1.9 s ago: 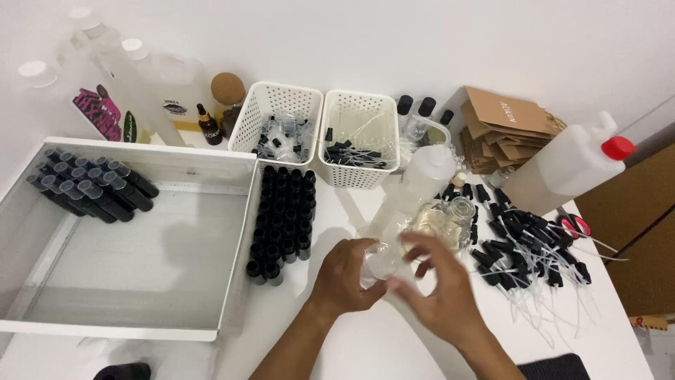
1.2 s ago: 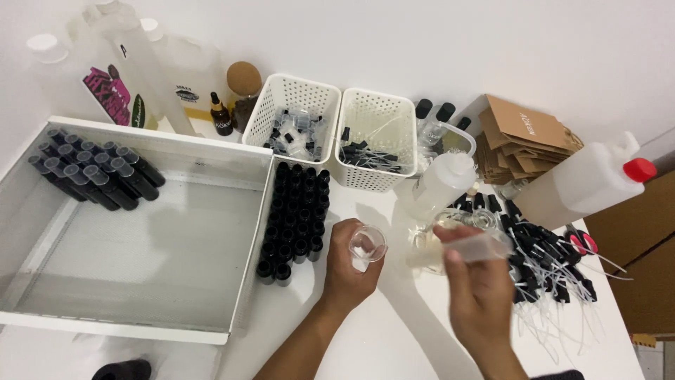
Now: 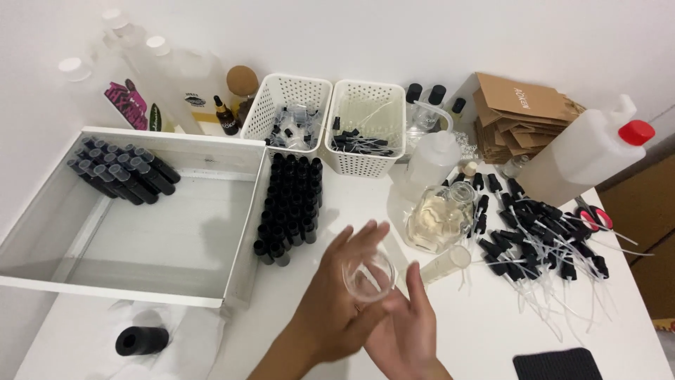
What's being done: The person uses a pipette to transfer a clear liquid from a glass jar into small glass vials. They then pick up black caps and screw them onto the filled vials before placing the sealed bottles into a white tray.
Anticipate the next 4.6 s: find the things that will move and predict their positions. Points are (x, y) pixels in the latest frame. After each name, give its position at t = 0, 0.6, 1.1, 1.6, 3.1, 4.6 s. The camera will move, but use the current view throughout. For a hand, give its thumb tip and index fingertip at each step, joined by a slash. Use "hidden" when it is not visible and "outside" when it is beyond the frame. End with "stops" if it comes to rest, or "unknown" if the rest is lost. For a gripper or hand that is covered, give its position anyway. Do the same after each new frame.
small clear glass beaker: (368, 279) (374, 321) (386, 340) (345, 265) (376, 245) (378, 245)
translucent plastic graduated cylinder: (438, 268) (438, 268) (438, 268) (438, 268) (439, 245) (432, 238)
left hand: (392, 299)/(380, 230) (378, 312)/(383, 283) (385, 344)/(394, 293) (363, 280)/(352, 247) (382, 261)/(369, 228) (382, 262)/(371, 230)
right hand: (413, 262)/(353, 253) (385, 270)/(359, 254) (385, 285)/(368, 296) (492, 285)/(477, 304) (456, 258)/(450, 239) (450, 252)/(459, 250)

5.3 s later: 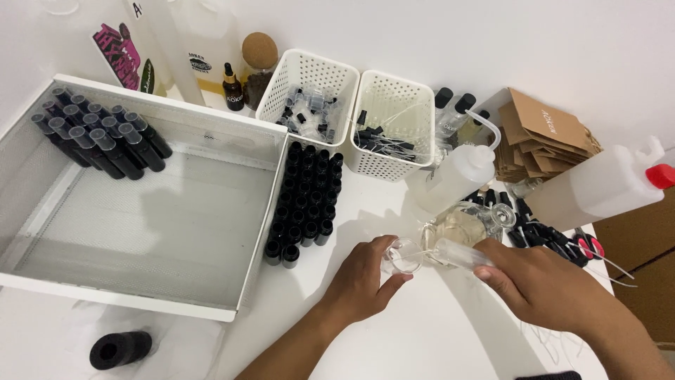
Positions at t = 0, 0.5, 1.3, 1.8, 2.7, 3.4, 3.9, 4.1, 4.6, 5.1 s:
small clear glass beaker: (402, 256) (401, 256) (401, 258) (401, 258) (401, 258) (400, 259) (399, 260) (399, 260) (399, 260) (395, 268)
translucent plastic graduated cylinder: (467, 256) (467, 255) (477, 253) (485, 250) (486, 249) (486, 251) (444, 261) (441, 261) (460, 249) (438, 167)
left hand: (406, 277)/(395, 240) (406, 276)/(396, 242) (407, 277)/(396, 241) (408, 278)/(394, 240) (408, 278)/(394, 240) (408, 278)/(395, 241) (408, 278)/(395, 241) (407, 276)/(397, 244) (406, 277)/(395, 241) (399, 288)/(393, 255)
right hand: (482, 272)/(482, 267) (480, 273)/(486, 270) (488, 270)/(496, 268) (501, 268)/(499, 263) (502, 266)/(509, 267) (500, 269)/(509, 268) (451, 275)/(470, 274) (452, 276)/(473, 272) (461, 269)/(469, 249) (428, 173)/(436, 151)

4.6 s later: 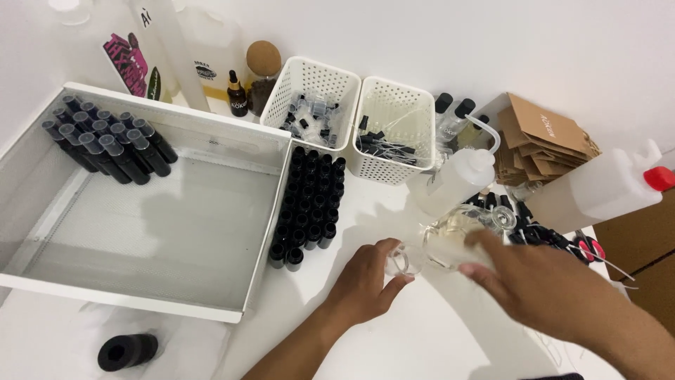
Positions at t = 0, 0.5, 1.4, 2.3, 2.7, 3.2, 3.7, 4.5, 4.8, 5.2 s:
small clear glass beaker: (401, 262) (396, 270) (404, 281) (415, 279) (408, 280) (408, 281) (437, 288) (432, 291) (438, 290) (440, 289)
translucent plastic graduated cylinder: (461, 250) (438, 170) (395, 179) stops
small black vial: (294, 260) (294, 260) (294, 260) (294, 260) (285, 253) (300, 280) (366, 278) (370, 259) stops
left hand: (408, 279)/(396, 243) (401, 290)/(394, 257) (411, 298)/(400, 266) (422, 289)/(408, 258) (305, 264)/(298, 249) (323, 282)/(320, 282) (388, 294)/(377, 262) (384, 264)/(386, 240) (383, 267)/(381, 238) (381, 268)/(381, 251)
right hand: (462, 269)/(469, 250) (428, 176)/(435, 154) (575, 216)/(576, 225) (405, 306)/(420, 256) (402, 298)/(411, 266) (403, 300)/(411, 269) (428, 307)/(434, 270) (420, 311)/(423, 270) (427, 309)/(430, 270) (430, 311)/(436, 273)

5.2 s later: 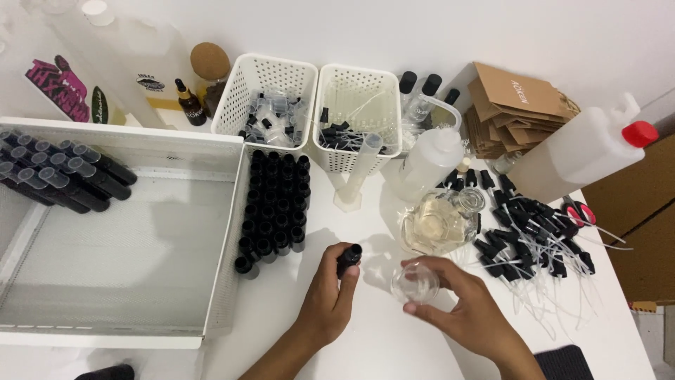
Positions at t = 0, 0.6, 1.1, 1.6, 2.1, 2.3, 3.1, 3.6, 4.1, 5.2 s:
small clear glass beaker: (415, 283) (409, 270) (398, 265) (395, 264) (394, 263) (394, 264) (393, 263) (392, 263) (389, 264) (385, 259)
small black vial: (349, 258) (367, 269) (372, 271) (371, 271) (371, 271) (371, 271) (369, 270) stops
left hand: (351, 268)/(353, 248) (364, 278)/(371, 255) (365, 280)/(371, 255) (364, 282)/(371, 256) (362, 281)/(372, 256) (364, 281)/(371, 257) (363, 281)/(372, 256) stops
right hand: (405, 307)/(409, 266) (406, 291)/(408, 242) (406, 284)/(405, 246) (405, 279)/(398, 243) (405, 279)/(395, 242) (404, 280)/(394, 241) (401, 278)/(393, 242) (402, 278)/(392, 244) (401, 277)/(389, 245) (400, 268)/(374, 245)

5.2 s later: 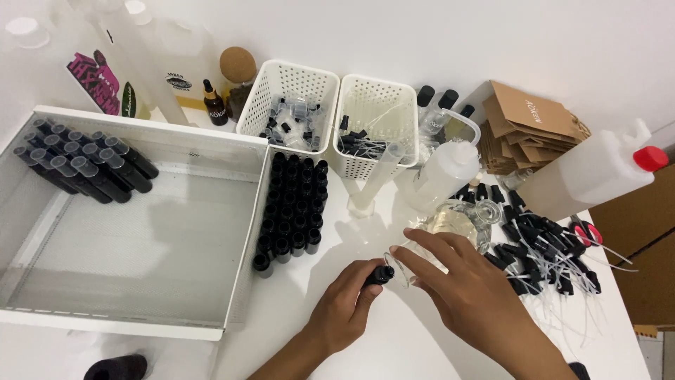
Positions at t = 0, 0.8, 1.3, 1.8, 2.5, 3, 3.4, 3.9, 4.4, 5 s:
small clear glass beaker: (405, 265) (395, 264) (417, 246) (381, 246) (374, 231) stops
small black vial: (379, 275) (372, 273) (367, 270) (351, 265) (357, 270) (362, 273) (361, 272) (365, 274) (373, 278) (373, 281)
black spray cap with dip tube: hidden hidden hidden hidden hidden (499, 261) (626, 215) (525, 263) (461, 254) (401, 273)
left hand: (374, 285)/(383, 263) (368, 283)/(378, 259) (362, 280)/(374, 260) (352, 277)/(356, 249) (358, 280)/(360, 254) (365, 284)/(367, 256) (364, 282)/(367, 256) (368, 286)/(371, 259) (374, 289)/(376, 262) (375, 291)/(378, 263)
right hand: (417, 275)/(395, 251) (455, 273)/(382, 253) (462, 256)/(400, 237) (369, 262)/(385, 231) (539, 248)/(535, 245) (495, 262)/(496, 252) (626, 226)/(643, 212) (527, 276)/(541, 249) (459, 268)/(466, 235) (396, 284)/(395, 263)

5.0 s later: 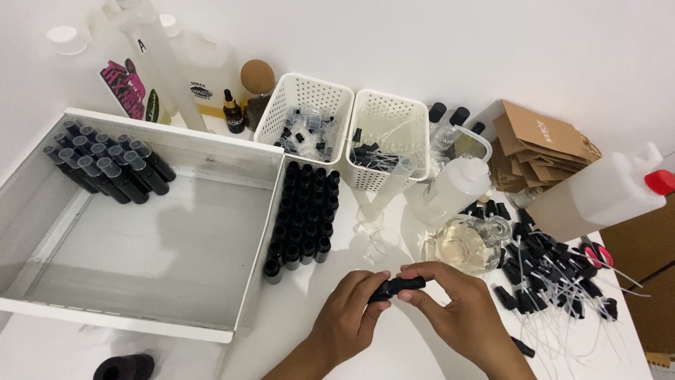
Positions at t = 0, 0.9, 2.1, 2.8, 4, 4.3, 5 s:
small black vial: (380, 291) (381, 300) (377, 298) (377, 301) (377, 301) (381, 304) (399, 318)
black spray cap with dip tube: (408, 284) (407, 297) (401, 293) (403, 292) (393, 298) (397, 299) (407, 305)
left hand: (382, 302)/(385, 274) (391, 300)/(392, 287) (388, 301)/(384, 284) (390, 302)/(383, 288) (385, 305)/(383, 288) (389, 307)/(387, 288) (324, 198)/(320, 200)
right hand: (402, 295)/(402, 274) (394, 296)/(399, 279) (398, 304)/(397, 278) (395, 298)/(414, 308) (387, 306)/(382, 285) (392, 305)/(388, 288) (407, 314)/(391, 300)

